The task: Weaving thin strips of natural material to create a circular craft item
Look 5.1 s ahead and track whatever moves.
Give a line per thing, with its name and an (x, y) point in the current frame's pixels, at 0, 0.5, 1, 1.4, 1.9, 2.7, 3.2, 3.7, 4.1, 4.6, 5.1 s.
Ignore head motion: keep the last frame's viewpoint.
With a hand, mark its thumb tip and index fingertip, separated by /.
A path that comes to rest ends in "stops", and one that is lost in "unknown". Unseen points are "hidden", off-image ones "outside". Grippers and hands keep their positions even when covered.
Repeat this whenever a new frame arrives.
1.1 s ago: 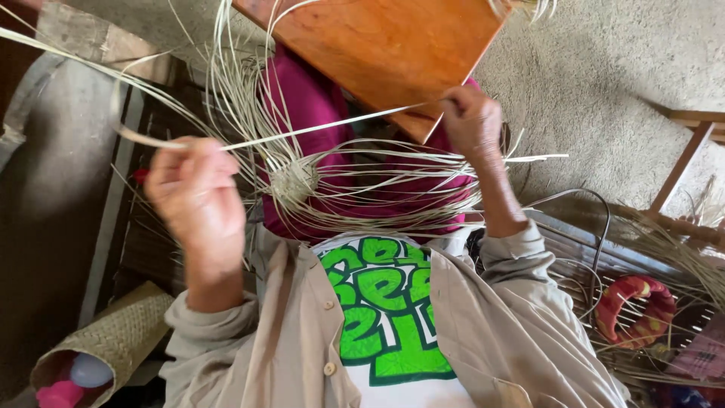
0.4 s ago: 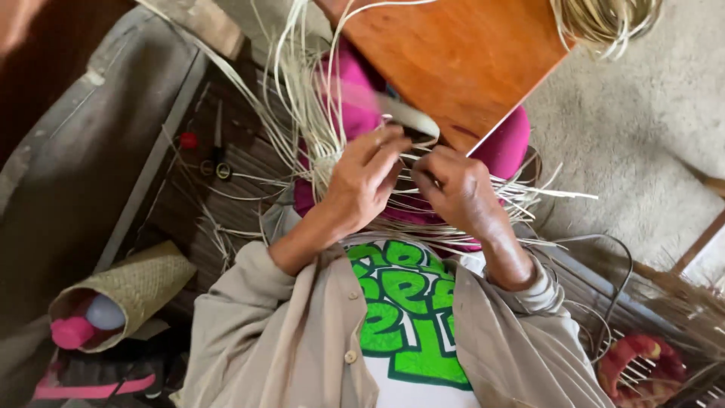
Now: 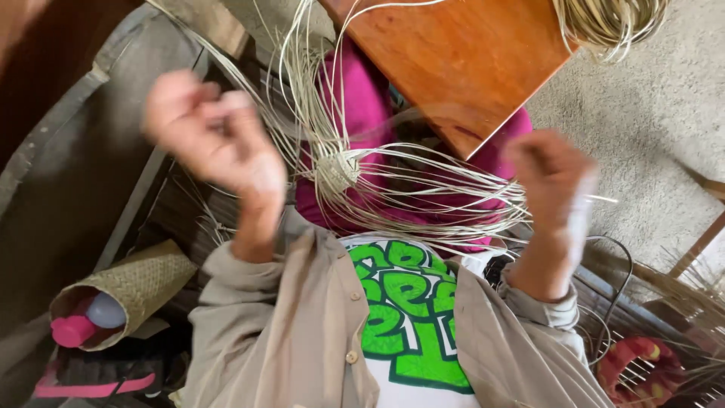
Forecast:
long thin pale straw strip: (385, 121) (421, 179) (459, 166) (384, 146) (398, 153) (558, 129) (355, 170) (378, 147) (401, 154) (352, 146) (440, 112)
left hand: (255, 98)/(229, 92) (410, 183)/(415, 176) (325, 131)/(332, 137) (357, 161)/(357, 163) (349, 150)/(353, 155) (195, 113)/(191, 116) (329, 109)/(332, 117) (211, 60)/(212, 78) (203, 64)/(166, 59) (354, 147)/(351, 143) (305, 143)/(302, 143)
right hand: (496, 152)/(491, 154) (431, 186)/(427, 188) (651, 255)/(674, 207) (429, 135)/(409, 137) (428, 170)/(430, 168) (616, 149)/(592, 144) (424, 212)/(422, 211) (563, 216)/(556, 214) (582, 205)/(583, 199) (353, 150)/(354, 146) (587, 99)/(585, 97)

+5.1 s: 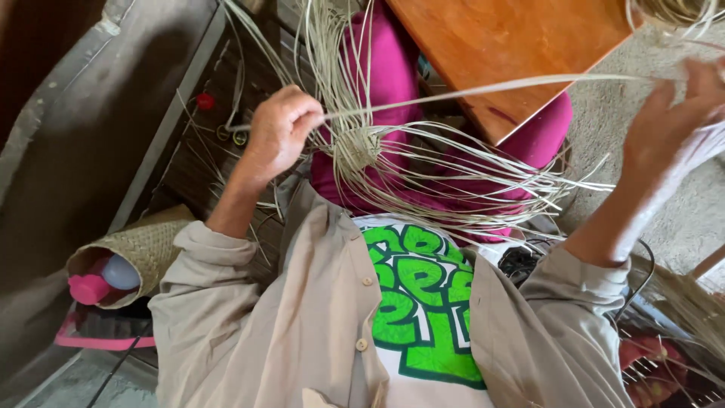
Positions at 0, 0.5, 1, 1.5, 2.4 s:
long thin pale straw strip: (476, 91) (446, 84) (465, 58) (457, 65) (460, 61)
left hand: (326, 116)/(324, 115) (345, 132)/(339, 132) stops
right hand: (644, 87)/(642, 84) (368, 177)/(352, 147) (396, 149)/(426, 78) (424, 120)/(435, 100) (339, 125)/(343, 126)

